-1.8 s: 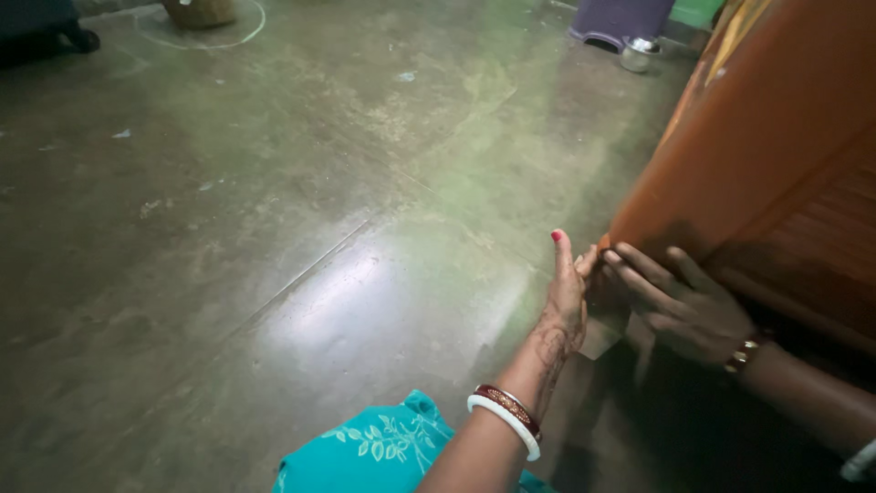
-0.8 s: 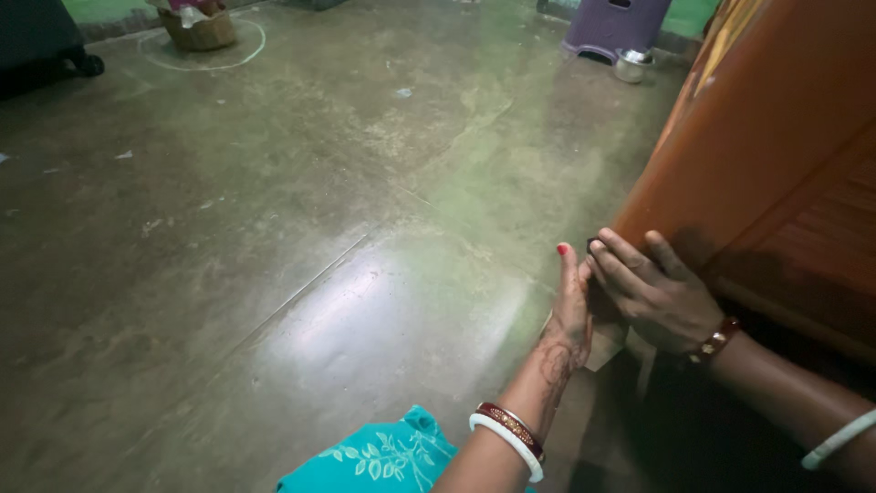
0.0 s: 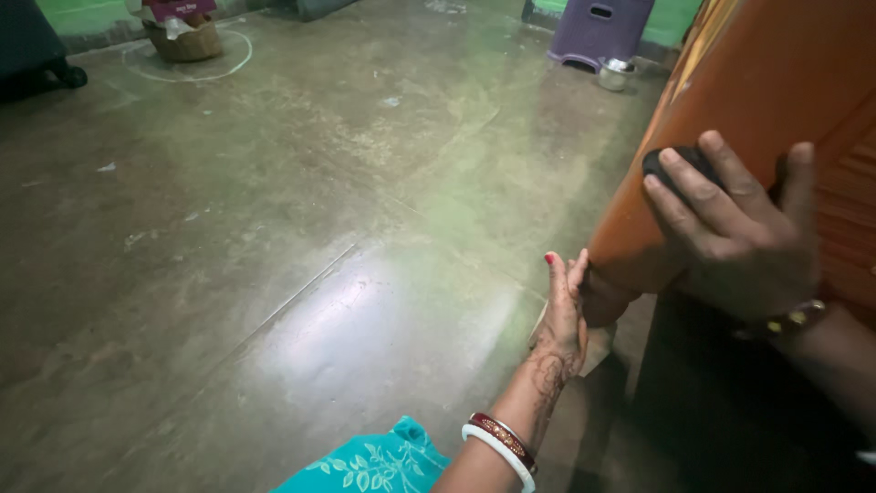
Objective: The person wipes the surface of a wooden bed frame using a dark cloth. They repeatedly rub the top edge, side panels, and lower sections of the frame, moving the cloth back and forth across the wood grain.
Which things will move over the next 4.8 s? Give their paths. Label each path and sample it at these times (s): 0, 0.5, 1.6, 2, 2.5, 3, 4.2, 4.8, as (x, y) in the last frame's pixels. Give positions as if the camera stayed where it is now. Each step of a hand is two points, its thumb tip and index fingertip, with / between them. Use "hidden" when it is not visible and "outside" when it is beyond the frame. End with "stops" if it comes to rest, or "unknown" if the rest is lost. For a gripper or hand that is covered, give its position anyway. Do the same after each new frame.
small dark cloth: (676, 168) (686, 167) (658, 195) (687, 139) (694, 96) outside (745, 11) outside
left hand: (544, 260)/(586, 253) (552, 262)/(585, 252) (568, 264)/(562, 241) (634, 257)/(599, 214) (670, 222)/(612, 167) (729, 185)/(655, 87) (748, 200)/(651, 66) (853, 111)/outside
right hand: (679, 224)/(667, 186) (682, 232)/(666, 190) (661, 238)/(640, 208) (674, 202)/(672, 155) (722, 158)/(674, 115) (810, 103)/(765, 21) (767, 78)/(725, 9) outside

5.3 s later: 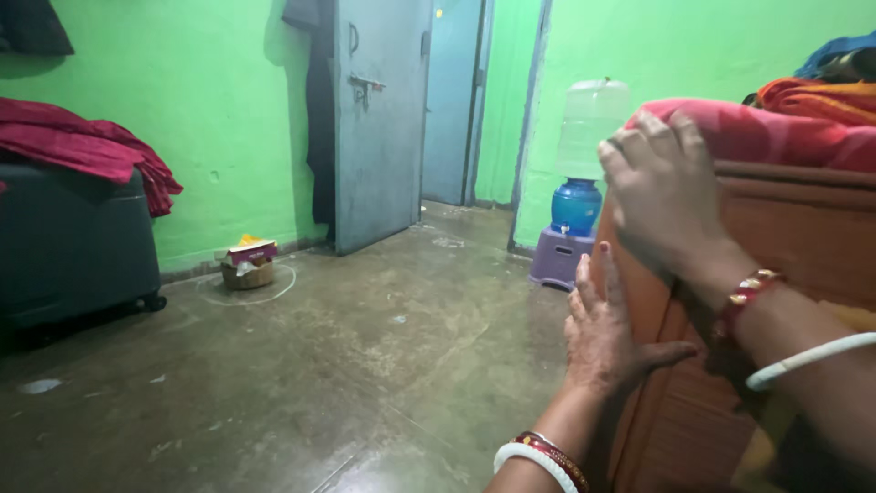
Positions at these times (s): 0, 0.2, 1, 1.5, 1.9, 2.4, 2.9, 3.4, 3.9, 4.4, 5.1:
small dark cloth: (666, 184) (680, 166) (812, 166) (873, 172) outside outside outside hidden hidden hidden hidden
left hand: (695, 356)/(592, 244) (698, 359)/(597, 246) (697, 354)/(597, 243) (672, 346)/(581, 250) (827, 212)/(783, 148) (823, 181)/(779, 159) (820, 160)/(786, 153) (841, 160)/(813, 151) (835, 164)/(802, 156) (833, 165)/(811, 160) (763, 185)/(718, 135)
right hand: (617, 178)/(606, 144) (670, 185)/(682, 155) (805, 182)/(843, 180) (663, 156)/(695, 163) outside (825, 155)/(845, 169) outside (852, 161)/(859, 136) outside outside (846, 159)/(857, 165)

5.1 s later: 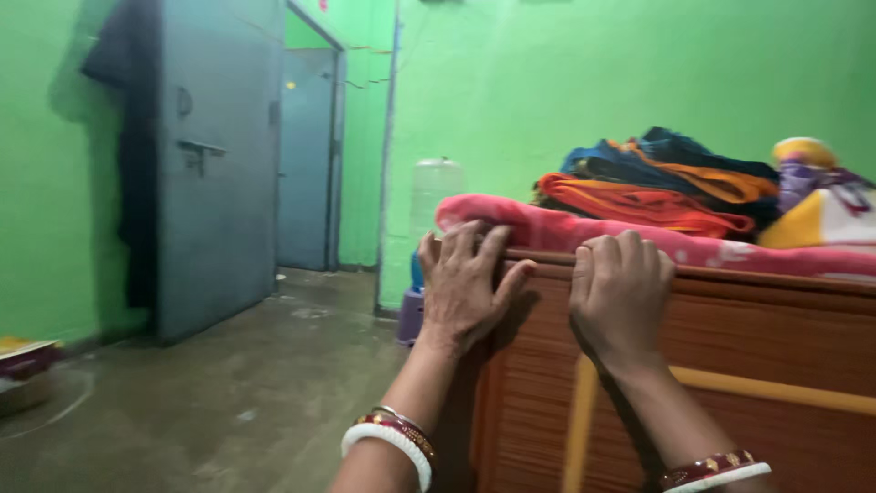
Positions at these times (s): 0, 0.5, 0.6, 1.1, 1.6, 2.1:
left hand: (533, 270)/(501, 229) (517, 257)/(476, 210) (537, 268)/(495, 222) (691, 302)/(640, 263) (680, 297)/(627, 259) (677, 286)/(631, 265)
right hand: (579, 250)/(588, 253) (494, 252)/(508, 247) (517, 254)/(530, 251) (752, 279)/(765, 289) (659, 267)/(667, 272) outside

